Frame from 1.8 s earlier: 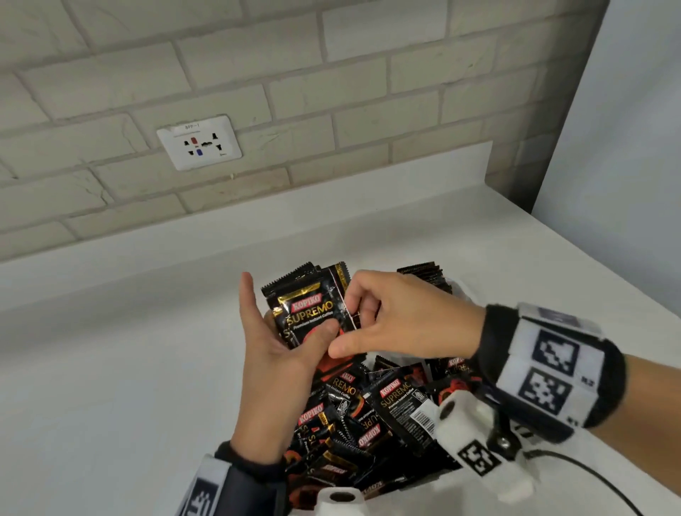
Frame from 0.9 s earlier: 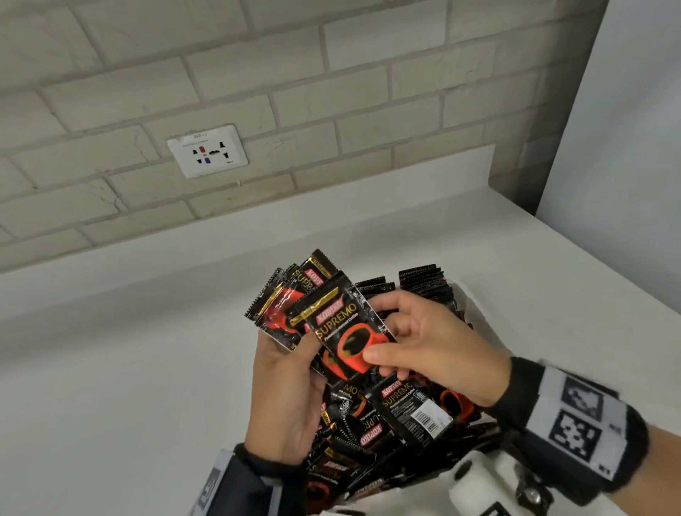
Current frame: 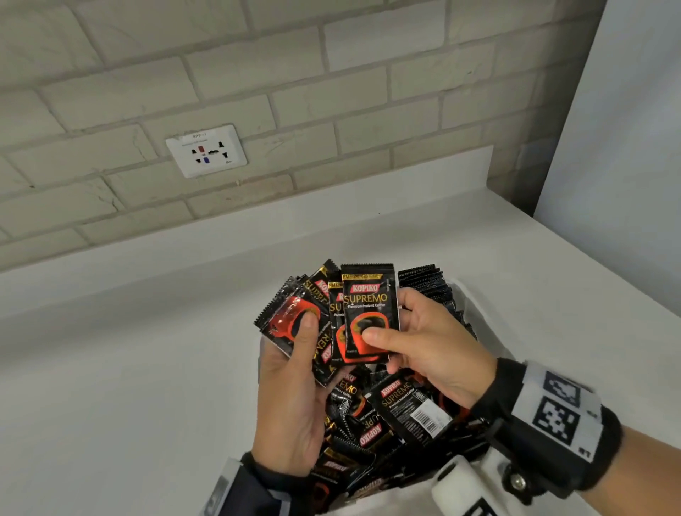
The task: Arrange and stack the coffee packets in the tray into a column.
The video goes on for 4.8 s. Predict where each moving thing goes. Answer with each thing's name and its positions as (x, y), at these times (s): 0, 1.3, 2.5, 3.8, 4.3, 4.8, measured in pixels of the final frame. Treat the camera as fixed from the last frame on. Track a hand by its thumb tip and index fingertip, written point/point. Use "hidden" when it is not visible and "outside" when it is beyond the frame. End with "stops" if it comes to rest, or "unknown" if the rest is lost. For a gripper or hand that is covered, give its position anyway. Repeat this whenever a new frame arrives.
bunch of black coffee packets: (300, 317) (313, 316) (253, 316) (308, 313) (315, 316) (323, 321)
small stack of black coffee packets: (367, 313) (360, 335) (377, 324) (379, 328) (379, 328) hidden
black Kopiko coffee packet: hidden hidden (253, 329) (388, 258) (396, 255) (397, 305)
left hand: (316, 315)/(313, 295) (336, 335)/(339, 301) (246, 318)/(254, 301) (297, 312)/(304, 298) (310, 311)/(310, 301) (337, 315)/(336, 306)
right hand: (360, 335)/(364, 305) (353, 288)/(326, 264) (364, 304)/(366, 291) (393, 260)/(393, 252) (397, 255)/(396, 248) (407, 307)/(402, 290)

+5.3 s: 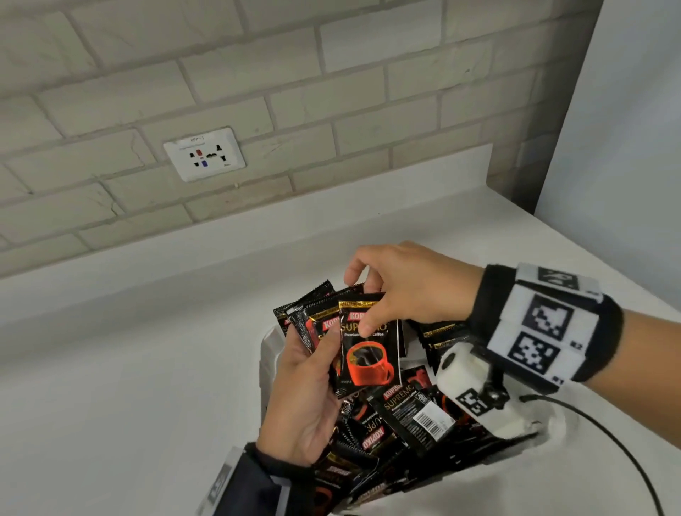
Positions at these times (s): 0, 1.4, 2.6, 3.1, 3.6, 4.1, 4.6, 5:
bunch of black coffee packets: (314, 321) (301, 324) (247, 315) (252, 316) (263, 318) (306, 318) (307, 313) (305, 300)
black Kopiko coffee packet: (368, 346) (361, 324) (378, 320) (373, 329) (382, 338) stops
black Kopiko coffee packet: hidden hidden (241, 305) (245, 303) (257, 306) (321, 292) (362, 276) (351, 331)
left hand: (340, 325)/(343, 301) (320, 328)/(314, 314) (247, 316)/(245, 297) (253, 313)/(250, 295) (262, 319)/(262, 302) (329, 316)/(317, 291) (333, 315)/(311, 291) (347, 318)/(321, 295)
right hand: (347, 332)/(337, 280) (358, 303)/(370, 292) (373, 297)/(358, 285) (374, 302)/(362, 304) (372, 301)/(349, 284) (335, 289)/(347, 288) (386, 284)/(364, 276) (369, 331)/(354, 326)

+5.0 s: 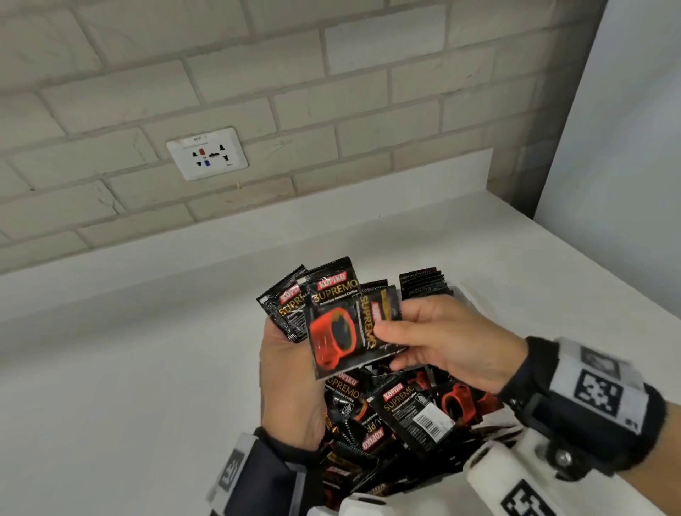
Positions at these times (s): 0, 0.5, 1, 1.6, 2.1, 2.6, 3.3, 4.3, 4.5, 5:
bunch of black coffee packets: (309, 299) (306, 321) (295, 318) (317, 329) (321, 321) (273, 318) (277, 321) (394, 319) (389, 339) (382, 344)
black Kopiko coffee packet: (354, 331) (379, 277) (348, 315) (371, 356) (368, 349) (385, 330) (379, 340) (383, 352) hidden hidden
left hand: (350, 318)/(324, 295) (313, 308)/(320, 295) (331, 317)/(320, 305) (351, 347)/(341, 311) (356, 341)/(341, 306) (309, 325)/(294, 303) (304, 325)/(297, 306) (346, 360)/(301, 285) (325, 367)/(295, 301) (288, 360)/(278, 324)
right hand: (372, 331)/(357, 327) (406, 305)/(415, 312) (382, 375)/(394, 396) (354, 332)/(336, 279) (350, 331)/(346, 300) (387, 303)/(376, 305) (371, 309)/(379, 315) (377, 295)/(370, 285) (377, 308)/(366, 310) (356, 304)/(347, 294)

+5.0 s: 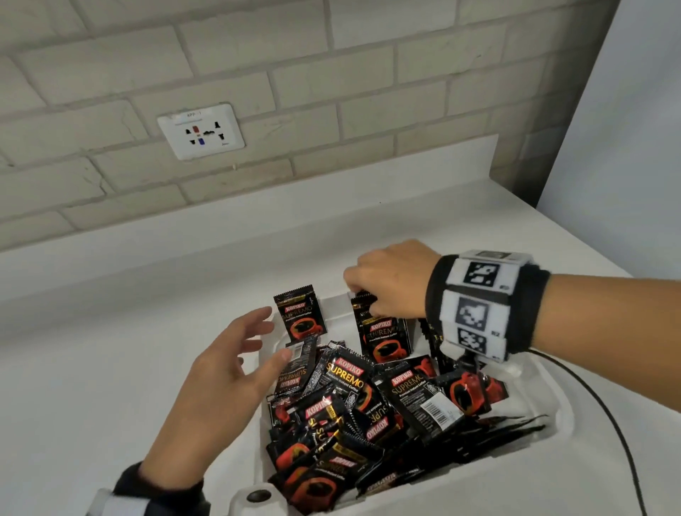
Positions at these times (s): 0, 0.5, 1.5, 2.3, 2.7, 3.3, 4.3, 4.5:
bunch of black coffee packets with barcodes: hidden (426, 444) (462, 437) (460, 433) (457, 420) (344, 291) (341, 324) (340, 320)
few black coffee packets with red cup: hidden hidden hidden hidden hidden (363, 356) (397, 380) (405, 380)
pair of black Kopiko coffee packets: hidden hidden hidden hidden hidden (338, 254) (317, 294) (313, 296)
left hand: (291, 349)/(281, 312) (378, 454)/(365, 352) (491, 451)/(456, 348) (450, 451)/(442, 453) (460, 421)/(453, 440) (344, 300)/(358, 292) (362, 310)/(372, 302) (362, 311)/(373, 299)
right hand: (360, 292)/(351, 281) (471, 416)/(451, 394) (527, 428)/(514, 395) (517, 417)/(488, 353) (542, 397)/(514, 337) (493, 362)/(458, 280) (374, 378)/(385, 303) (393, 382)/(398, 330)

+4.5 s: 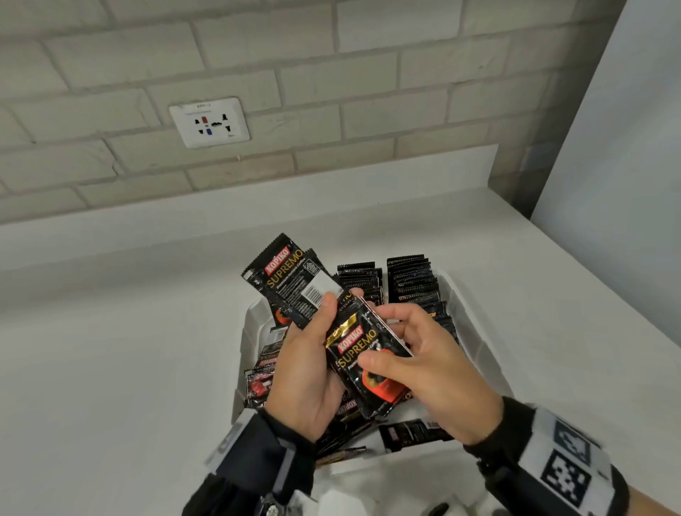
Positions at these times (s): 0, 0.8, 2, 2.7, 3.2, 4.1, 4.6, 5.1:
bunch of black coffee packets with barcodes: (314, 303) (327, 325) (113, 304) (121, 312) (177, 311) (333, 337) (327, 319) (338, 331)
few black coffee packets with red cup: (367, 362) (402, 329) (300, 244) (290, 310) (290, 303) (278, 296) stops
pair of black Kopiko coffee packets: (291, 279) (304, 287) (54, 274) (68, 279) (139, 272) (367, 187) (380, 368) (381, 355)
left hand: (332, 295)/(350, 288) (346, 308)/(359, 298) (127, 285)/(166, 261) (139, 298)/(165, 284) (192, 293)/(217, 285) (346, 307)/(364, 306) (351, 289)/(359, 284) (342, 292)/(370, 298)
right hand: (355, 363)/(365, 316) (392, 318)/(380, 304) (285, 227)/(284, 221) (281, 293)/(282, 289) (268, 284)/(285, 259) (379, 176)/(385, 165) (354, 338)/(355, 292) (362, 307)/(363, 298)

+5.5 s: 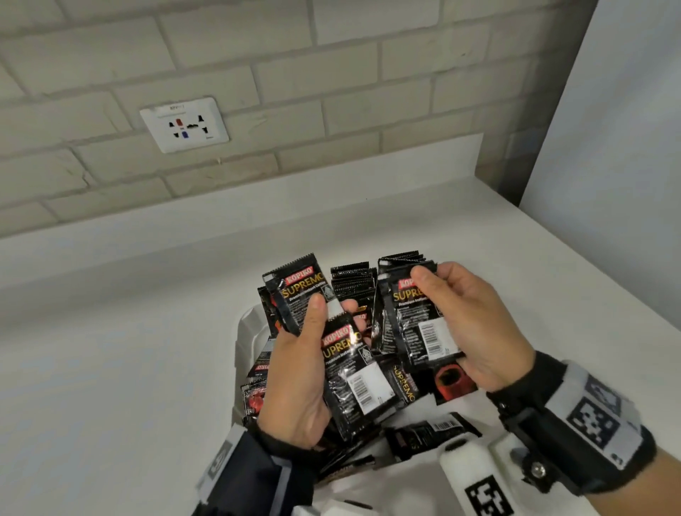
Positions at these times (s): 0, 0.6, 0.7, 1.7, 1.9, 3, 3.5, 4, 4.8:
bunch of black coffee packets with barcodes: (325, 340) (326, 324) (330, 326) (284, 290) (219, 292) (218, 329) (229, 347) (191, 343) (184, 347)
pair of black Kopiko coffee packets: (421, 317) (395, 321) (406, 316) (344, 302) (310, 286) (287, 316) (282, 315) (281, 311) (274, 324)
left hand: (325, 293)/(351, 295) (348, 299)/(338, 288) (352, 307)/(345, 289) (336, 298)/(333, 261) (265, 281)/(268, 261) (248, 306)/(254, 299) (255, 336)/(265, 336) (227, 322)/(233, 317) (222, 320)/(226, 317)
right hand: (415, 273)/(414, 287) (369, 269)/(379, 277) (377, 266)/(389, 273) (331, 280)/(303, 233) (306, 266)/(285, 247) (278, 301)/(275, 289) (275, 294)/(277, 287) (274, 301)/(275, 292) (282, 362)/(241, 299)

